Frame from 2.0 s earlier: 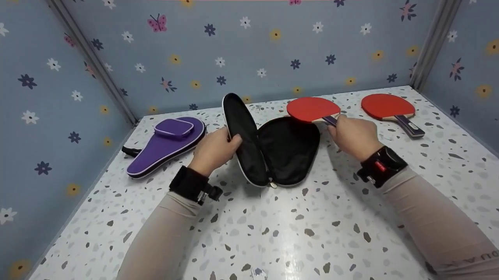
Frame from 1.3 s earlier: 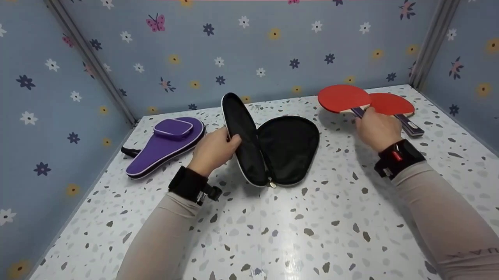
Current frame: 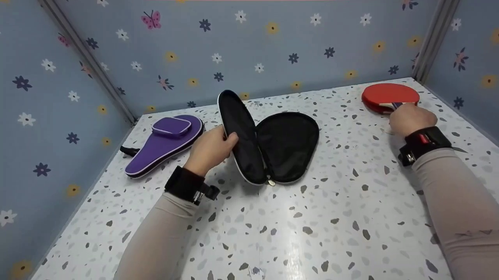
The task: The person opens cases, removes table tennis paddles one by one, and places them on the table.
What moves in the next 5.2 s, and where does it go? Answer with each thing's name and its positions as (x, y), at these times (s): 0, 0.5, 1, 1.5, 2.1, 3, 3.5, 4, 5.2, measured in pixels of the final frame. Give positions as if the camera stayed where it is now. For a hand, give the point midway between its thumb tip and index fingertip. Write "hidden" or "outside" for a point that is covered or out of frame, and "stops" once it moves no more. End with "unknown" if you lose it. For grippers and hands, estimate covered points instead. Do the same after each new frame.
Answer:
olive green paddle case: (271, 145) (272, 144) (272, 144) (272, 145) (272, 144) (284, 139) (287, 135) (287, 139) (287, 141)
left hand: (228, 134) (228, 134) (227, 134) (228, 134) (230, 131) (267, 136) (283, 144) (290, 150) (297, 167)
right hand: (397, 116) (397, 116) (392, 123) (389, 123) (387, 120) (346, 112) (331, 113) (325, 116) (322, 117)

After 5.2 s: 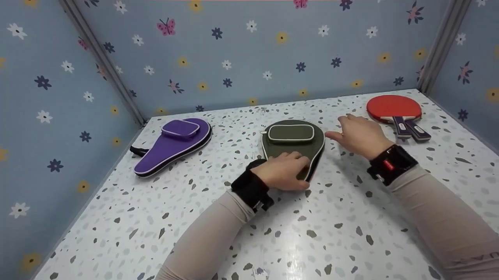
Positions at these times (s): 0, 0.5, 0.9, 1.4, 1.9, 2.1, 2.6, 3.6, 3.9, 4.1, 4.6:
olive green paddle case: (293, 146) (293, 146) (280, 138) (256, 129) (244, 125) (241, 125) stops
left hand: (302, 172) (302, 168) (290, 156) (265, 143) (249, 137) stops
right hand: (328, 124) (324, 126) (315, 129) (315, 129) unknown

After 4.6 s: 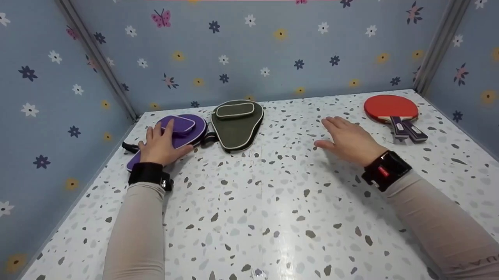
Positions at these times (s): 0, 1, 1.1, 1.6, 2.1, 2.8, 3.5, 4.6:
purple paddle case: (168, 140) (169, 140) (169, 140) (169, 140) (169, 141) (169, 137) (184, 126) (242, 129)
left hand: (177, 130) (172, 137) (171, 138) (169, 140) (167, 140) (164, 135) (177, 125) (230, 130)

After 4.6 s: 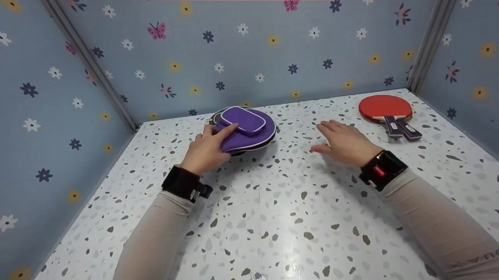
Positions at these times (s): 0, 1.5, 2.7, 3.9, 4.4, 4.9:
purple paddle case: (238, 135) (277, 155) (292, 164) stops
left hand: (227, 136) (267, 161) (272, 189) unknown
right hand: (309, 133) (311, 152) (328, 145) (330, 156) (333, 162) (328, 158)

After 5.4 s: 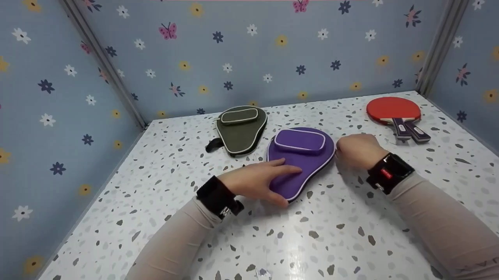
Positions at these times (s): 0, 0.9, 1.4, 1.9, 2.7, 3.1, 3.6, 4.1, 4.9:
purple paddle case: (299, 159) (299, 160) (299, 160) (299, 159) (298, 158) (298, 154) (299, 147) stops
right hand: (336, 154) (331, 157) (331, 161) (327, 164) (322, 167) (322, 161) (323, 156) (314, 163) (317, 171)

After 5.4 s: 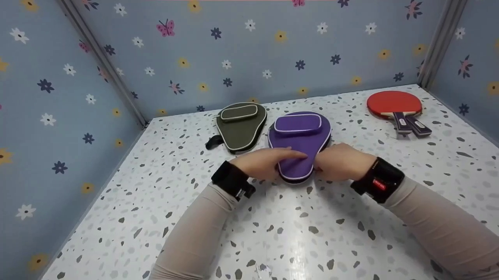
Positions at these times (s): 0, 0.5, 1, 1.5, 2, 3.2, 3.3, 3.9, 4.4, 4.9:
left hand: (288, 165) (290, 162) (290, 160) (288, 160) (287, 160) (287, 158) (286, 158) (274, 164) (282, 149) (307, 143)
right hand: (315, 170) (320, 171) (322, 170) (323, 178) (311, 184) (288, 182) (291, 183) (328, 155) (336, 153) (323, 137)

